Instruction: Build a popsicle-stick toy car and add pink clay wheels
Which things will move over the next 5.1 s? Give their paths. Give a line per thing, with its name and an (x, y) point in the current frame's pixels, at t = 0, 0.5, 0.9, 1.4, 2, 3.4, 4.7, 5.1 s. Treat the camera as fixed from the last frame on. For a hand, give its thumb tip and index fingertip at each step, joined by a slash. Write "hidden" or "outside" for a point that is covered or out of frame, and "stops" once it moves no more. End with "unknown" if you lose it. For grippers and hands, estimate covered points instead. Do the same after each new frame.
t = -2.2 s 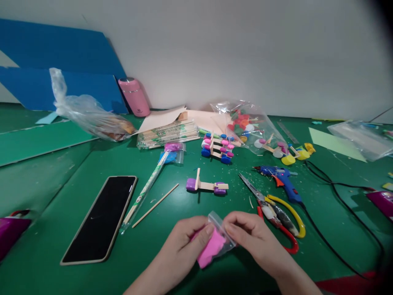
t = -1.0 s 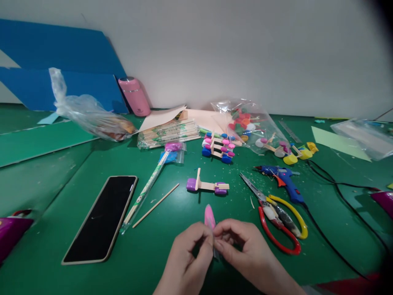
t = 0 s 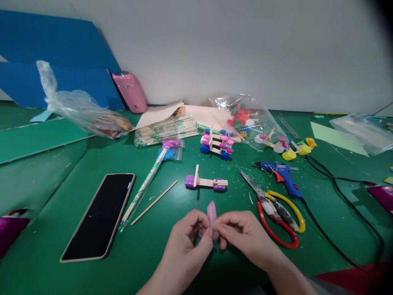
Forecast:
small clear bag of pink clay: (212, 220) (211, 217) (206, 214) (208, 221) (206, 224) (212, 227) stops
left hand: (213, 229)/(211, 235) (215, 226)/(208, 237) (213, 228)/(215, 245) (204, 225)/(200, 247) (205, 226)/(208, 225) (212, 234)/(217, 214) (206, 237)/(212, 214) (198, 241)/(216, 207)
right hand: (214, 227)/(211, 239) (214, 231)/(207, 237) (215, 231)/(212, 239) (223, 226)/(226, 237) (221, 228)/(224, 237) (219, 222)/(206, 218) (211, 231)/(214, 233) (208, 235)/(211, 236)

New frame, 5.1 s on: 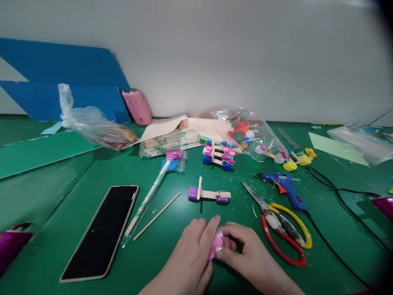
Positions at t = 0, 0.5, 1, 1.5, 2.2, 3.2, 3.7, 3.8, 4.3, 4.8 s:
small clear bag of pink clay: (217, 244) (216, 239) (214, 244) (212, 239) (213, 242) (209, 242) (207, 248) (206, 247) (176, 225) (174, 229)
small piece of pink clay: hidden hidden hidden hidden hidden hidden (227, 247) (230, 245) (228, 218) hidden
left hand: (202, 257)/(220, 221) (204, 247)/(215, 222) (212, 252)/(215, 244) (210, 249)/(214, 228) (213, 251)/(214, 233) (208, 250)/(210, 236) (207, 251)/(211, 250) (206, 249)/(210, 246) (173, 233)/(175, 215) (225, 215)/(230, 209)
right hand: (213, 251)/(217, 252) (222, 235)/(222, 241) (216, 249)/(218, 245) (218, 242)/(214, 235) (228, 249)/(222, 246) (216, 251)/(213, 249) (222, 253)/(225, 260) (227, 248)/(226, 253) (232, 221)/(222, 216) (222, 238)/(212, 235)

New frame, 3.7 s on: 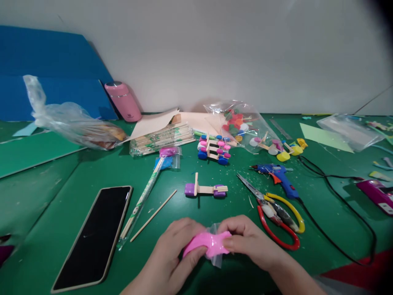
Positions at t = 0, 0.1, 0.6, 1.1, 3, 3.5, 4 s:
small clear bag of pink clay: (206, 244) (205, 243) (173, 224) (170, 226) stops
small piece of pink clay: (227, 241) (229, 239) (226, 212) hidden hidden hidden hidden
left hand: (206, 247)/(211, 245) (205, 245)/(209, 241) (171, 231)/(172, 213) (223, 210)/(228, 203) (216, 218)/(220, 184) (217, 201)/(228, 181) (231, 209)/(243, 196)
right hand: (221, 247)/(224, 253) (226, 243)/(226, 247) (230, 215)/(220, 211) (221, 233)/(211, 231) (197, 238)/(204, 186) (202, 233)/(209, 183) (212, 238)/(213, 187)

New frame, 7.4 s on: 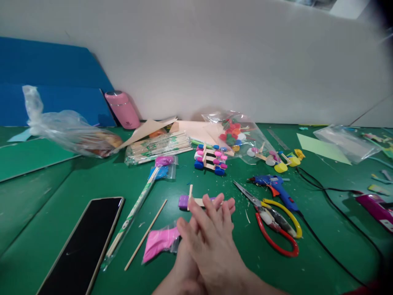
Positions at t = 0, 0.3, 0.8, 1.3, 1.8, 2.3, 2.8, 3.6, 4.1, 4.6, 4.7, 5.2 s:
small piece of pink clay: hidden hidden (208, 232) (205, 235) (203, 235) (207, 229) (219, 219) (226, 223) (224, 226) (227, 227) (226, 226) (205, 250)
left hand: (193, 204)/(219, 195) (195, 202)/(219, 193) (215, 213)/(219, 204) (201, 205)/(218, 202) (190, 202)/(218, 197) (191, 202)/(215, 198) (226, 223)/(227, 223) (224, 222)/(232, 224) (229, 226)/(229, 235) (226, 223)/(234, 236) (230, 227)/(235, 242) (192, 201)/(220, 200)
right hand: (180, 261)/(182, 215) (184, 264)/(191, 208) (210, 231)/(208, 197) (215, 240)/(205, 229) (214, 253)/(202, 232) (215, 251)/(206, 226) (231, 246)/(219, 217) (224, 229)/(221, 216) (224, 232)/(219, 220) (226, 234)/(221, 219) (226, 233)/(221, 217) (205, 264)/(200, 230)

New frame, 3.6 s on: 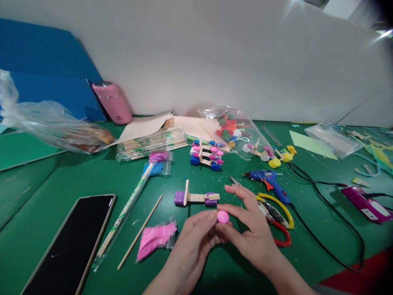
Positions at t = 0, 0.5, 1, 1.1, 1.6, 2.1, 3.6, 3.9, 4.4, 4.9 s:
small piece of pink clay: (223, 216) (221, 220) (224, 220) (223, 219) (201, 243) (197, 244) hidden (221, 216) (223, 220) (225, 223)
left hand: (220, 215)/(228, 217) (226, 219)/(226, 228) (223, 217)/(230, 229) (226, 220)/(231, 235) (188, 195)/(216, 193) (179, 196)/(214, 192) (219, 214)/(223, 216) (227, 219)/(230, 219) (226, 219)/(230, 223) (224, 220)/(227, 226)
right hand: (221, 222)/(217, 210) (220, 225)/(215, 214) (222, 227)/(218, 212) (222, 226)/(218, 211) (202, 257)/(196, 224) (209, 281)/(201, 244) (229, 236)/(217, 218) (240, 228)/(227, 214) (222, 228)/(219, 214) (221, 234)/(218, 211)

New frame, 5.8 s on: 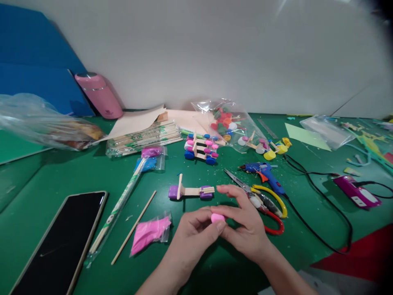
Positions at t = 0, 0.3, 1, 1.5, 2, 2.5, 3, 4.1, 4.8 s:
small piece of pink clay: (218, 219) (221, 217) (219, 216) (218, 213) (219, 214) (219, 215) (219, 213) (222, 228) (220, 215)
left hand: (226, 220)/(230, 225) (220, 220)/(227, 226) (217, 212)/(224, 212) (217, 211)/(226, 217) (223, 218)/(229, 227) (225, 222)/(229, 223) (221, 216)/(226, 221) (231, 231)/(231, 236) (218, 211)/(224, 216)
right hand: (218, 221)/(210, 211) (218, 223)/(213, 210) (215, 225)/(212, 206) (219, 218)/(214, 206) (222, 220)/(216, 207) (221, 221)/(214, 209) (219, 229)/(216, 199) (220, 241)/(212, 224) (215, 225)/(211, 208)

